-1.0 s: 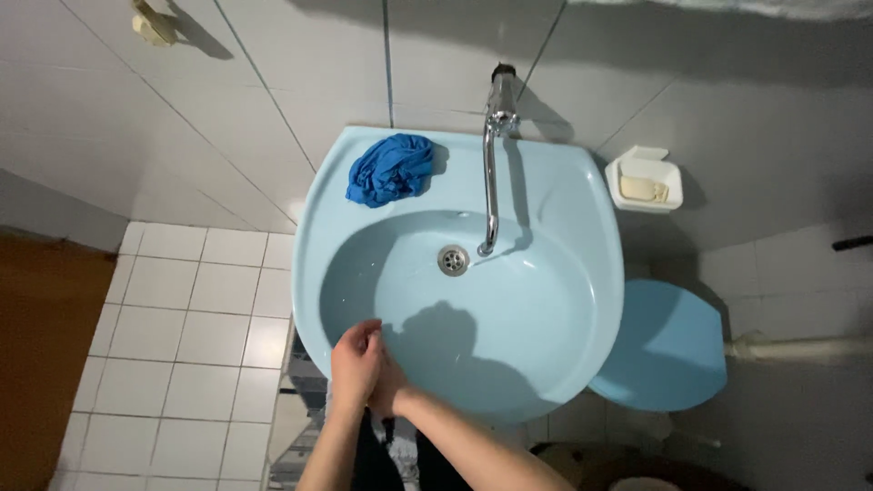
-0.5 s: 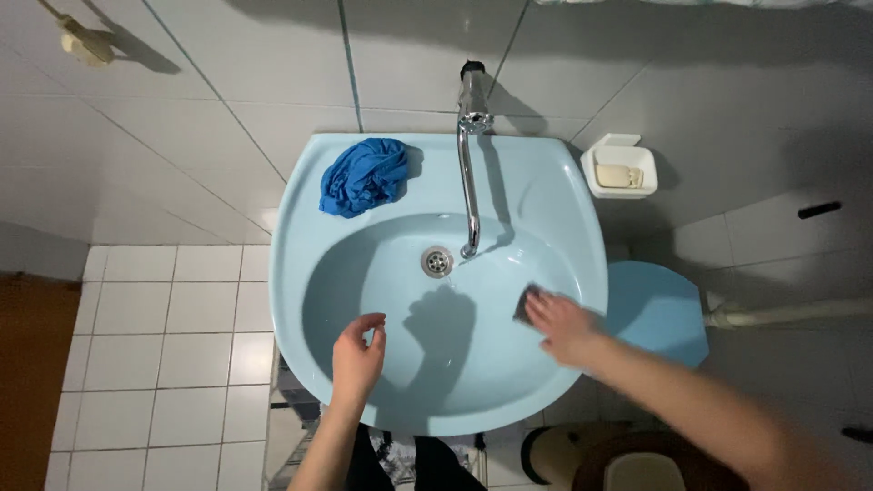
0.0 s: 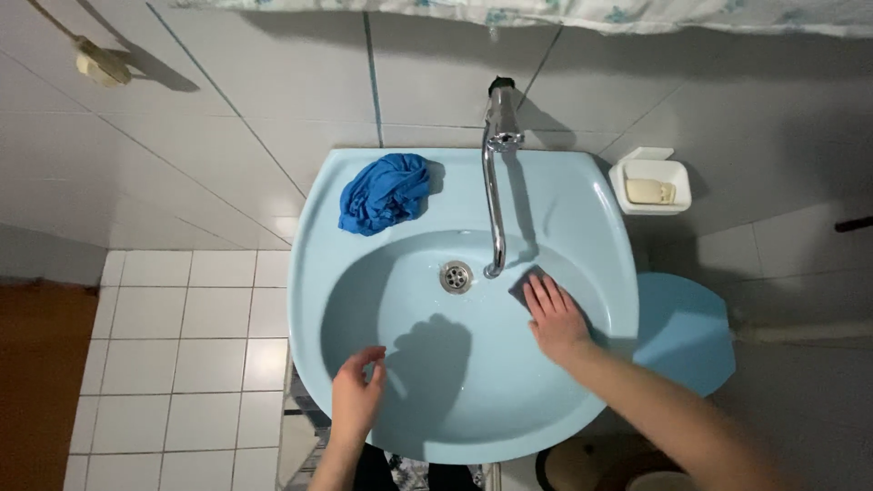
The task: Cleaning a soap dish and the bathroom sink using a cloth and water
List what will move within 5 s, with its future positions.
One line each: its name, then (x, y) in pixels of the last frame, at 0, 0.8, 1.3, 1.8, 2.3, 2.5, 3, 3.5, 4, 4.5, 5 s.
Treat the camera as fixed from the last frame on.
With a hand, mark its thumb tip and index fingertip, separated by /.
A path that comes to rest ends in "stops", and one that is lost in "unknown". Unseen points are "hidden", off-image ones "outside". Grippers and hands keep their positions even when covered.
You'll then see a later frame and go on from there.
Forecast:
small gray cleaning cloth: (532, 291) (428, 329) (469, 273) (517, 309) (495, 238) (490, 217) (480, 174) (492, 253) (464, 267) (526, 169) (511, 118)
left hand: (378, 361)/(387, 349) (382, 353)/(391, 341) (429, 329)/(428, 336) (479, 289)/(485, 277) (457, 328)/(452, 334) (454, 336)/(452, 340) (447, 350)/(450, 350) (448, 350)/(450, 350) (446, 359)/(451, 361) (441, 350)/(444, 350) (440, 352)/(442, 354)
right hand: (527, 316)/(524, 281) (431, 353)/(428, 319) (476, 268)/(476, 261) (533, 295)/(516, 292) (481, 237)/(503, 219) (479, 209)/(497, 203) (476, 154)/(482, 172) (478, 250)/(500, 250) (479, 258)/(459, 258) (507, 177)/(534, 151) (484, 120)/(519, 122)

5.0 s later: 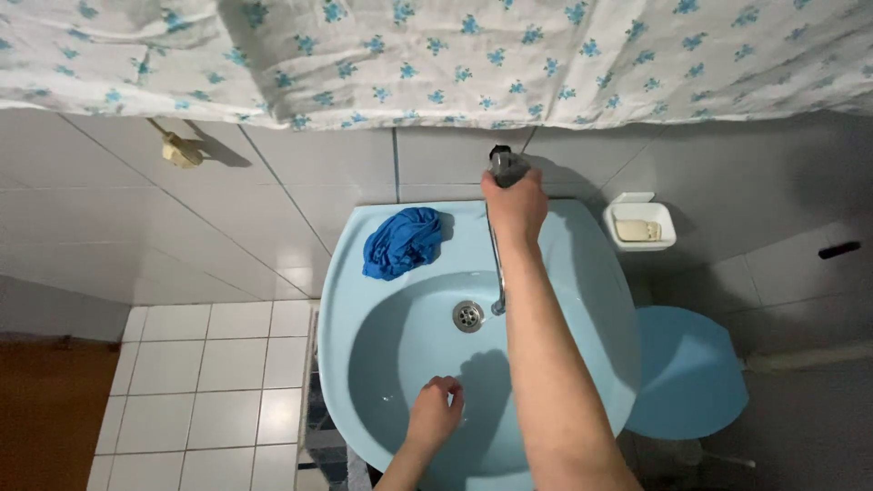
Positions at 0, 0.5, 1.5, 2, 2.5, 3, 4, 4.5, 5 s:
small gray cleaning cloth: (509, 170) (522, 230) (492, 290) (482, 206) (495, 274) (479, 322) (496, 320) (474, 325) (491, 334)
left hand: (457, 393)/(459, 395) (456, 399)/(462, 399) (446, 389)/(453, 386) (430, 392)/(437, 390) (425, 406)/(434, 402) (437, 404)/(445, 402) (462, 337)/(468, 354) (457, 332)/(454, 341) (447, 357)/(452, 355)
right hand: (485, 174)/(516, 174) (513, 226)/(513, 237) (483, 290)/(497, 289) (476, 197)/(496, 210) (485, 274)/(501, 279) (481, 322)/(487, 322) (500, 308)/(501, 322) (490, 309)/(481, 316) (480, 321)/(481, 333)

